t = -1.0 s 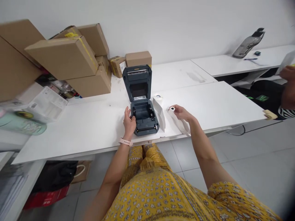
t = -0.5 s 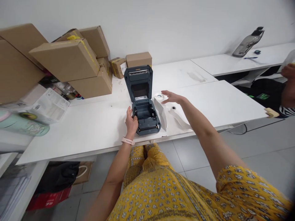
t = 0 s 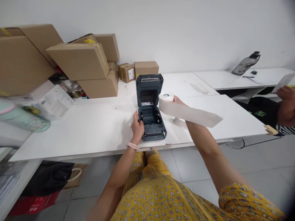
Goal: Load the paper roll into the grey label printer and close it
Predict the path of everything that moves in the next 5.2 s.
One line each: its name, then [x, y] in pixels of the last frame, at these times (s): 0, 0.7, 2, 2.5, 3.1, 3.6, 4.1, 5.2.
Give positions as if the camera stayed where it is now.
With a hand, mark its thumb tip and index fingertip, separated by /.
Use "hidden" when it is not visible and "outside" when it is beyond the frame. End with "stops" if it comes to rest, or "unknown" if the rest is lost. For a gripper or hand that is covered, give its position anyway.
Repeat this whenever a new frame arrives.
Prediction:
grey label printer: [150, 113] [150, 107] [150, 110] [152, 112] [152, 121] stops
wide white paper roll: [158, 111] [149, 117] stops
left hand: [141, 122]/[137, 111] [141, 122]/[137, 111] [150, 132]/[140, 123] [152, 135]/[141, 125] [145, 131]/[137, 124] [147, 129]/[143, 124] [146, 133]/[140, 128] [156, 149]/[155, 150]

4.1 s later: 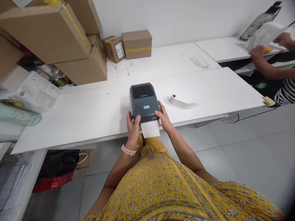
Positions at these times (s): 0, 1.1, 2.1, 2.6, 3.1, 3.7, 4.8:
grey label printer: [145, 103] [144, 103] [145, 103] [145, 103] [142, 93] [142, 93] [142, 95]
wide white paper roll: [143, 100] [143, 100] [143, 100] [143, 100] [143, 100] [143, 100] [167, 83]
left hand: [138, 117]/[133, 112] [150, 131]/[150, 132] [134, 117]/[131, 109] [132, 118]/[130, 109] [129, 94]/[121, 86] [136, 105]/[130, 95] [134, 106]/[130, 95]
right hand: [155, 111]/[157, 101] [149, 113]/[146, 108] [161, 113]/[158, 103] [161, 114]/[158, 103] [153, 75]/[154, 57] [146, 64]/[146, 48] [165, 89]/[161, 69]

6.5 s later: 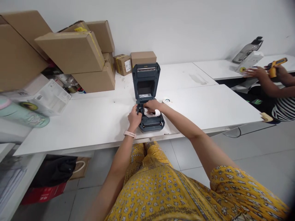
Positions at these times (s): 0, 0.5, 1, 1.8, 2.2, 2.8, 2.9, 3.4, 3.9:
grey label printer: [147, 102] [147, 103] [147, 104] [147, 104] [147, 105] [148, 104] [148, 105] [149, 106] [150, 111]
left hand: [139, 114]/[137, 105] [138, 114]/[137, 105] [138, 114]/[137, 105] [140, 113]/[137, 105] [142, 113]/[137, 105] [152, 126]/[135, 116] [152, 126]/[134, 117] [154, 128]/[134, 119] [146, 123]/[134, 118]
right hand: [149, 113]/[145, 109] [151, 113]/[146, 113] [158, 123]/[147, 120] [153, 128]/[147, 126] [154, 129]/[148, 127] [163, 91]/[157, 83] [160, 67]/[154, 62] [162, 107]/[153, 99] [159, 123]/[152, 117]

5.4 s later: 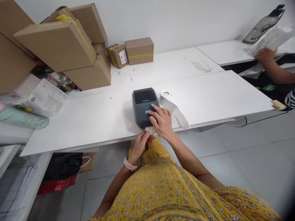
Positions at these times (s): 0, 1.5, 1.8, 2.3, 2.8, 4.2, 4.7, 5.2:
grey label printer: [146, 107] [144, 99] [144, 96] [145, 100] [145, 99] [144, 91] [144, 94] [143, 97]
wide white paper roll: [165, 97] [165, 97] [165, 97] [165, 97] [165, 97] [143, 101] [144, 105] [145, 104]
small narrow white paper roll: [146, 109] [146, 109] [146, 108] [180, 91] [173, 104] hidden hidden [170, 106]
left hand: [149, 131]/[151, 137] [141, 109]/[133, 98] [139, 109]/[131, 98] [138, 110]/[131, 98] stops
right hand: [150, 116]/[147, 114] [146, 92]/[142, 92] [146, 107]/[142, 108] [178, 97]/[172, 89] [171, 108]/[171, 103] [144, 109]/[138, 99] [142, 111]/[138, 102] [145, 119]/[140, 114]

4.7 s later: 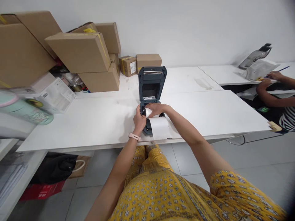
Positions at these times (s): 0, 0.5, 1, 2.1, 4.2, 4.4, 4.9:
grey label printer: [151, 102] [151, 104] [151, 104] [153, 106] [155, 115] [155, 116] [154, 113]
left hand: [143, 116]/[140, 104] [143, 116]/[140, 105] [143, 116]/[140, 105] [155, 130]/[143, 121] [158, 142]/[156, 142] [158, 142]/[157, 141] [139, 135]/[140, 135]
right hand: [148, 118]/[144, 109] [151, 125]/[147, 120] [150, 132]/[147, 123] [152, 68]/[147, 73] [165, 118]/[160, 109] [164, 119]/[158, 114] [156, 121]/[153, 121]

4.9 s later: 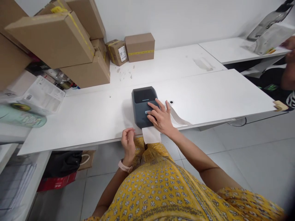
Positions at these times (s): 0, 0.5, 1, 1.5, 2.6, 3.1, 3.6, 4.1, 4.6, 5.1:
grey label printer: [145, 106] [146, 108] [147, 107] [146, 104] [143, 95] [145, 99] [144, 98] [144, 98] [144, 94] [144, 97]
wide white paper roll: hidden hidden hidden hidden [144, 104] [170, 80] [161, 92] stops
small narrow white paper roll: [171, 104] [171, 104] [171, 104] [171, 104] [171, 104] [171, 104] [171, 104] [170, 103] [144, 105] hidden
left hand: [132, 130]/[133, 130] [137, 125]/[133, 116] [139, 125]/[133, 116] [127, 113]/[129, 103] [136, 110]/[134, 99] stops
right hand: [147, 115]/[146, 115] [159, 124]/[161, 111] [159, 122]/[161, 111] [161, 108]/[161, 93] [144, 111]/[136, 99] [168, 85]/[168, 62] [159, 93]/[160, 80] [170, 107]/[167, 103] [145, 107]/[141, 104] unknown

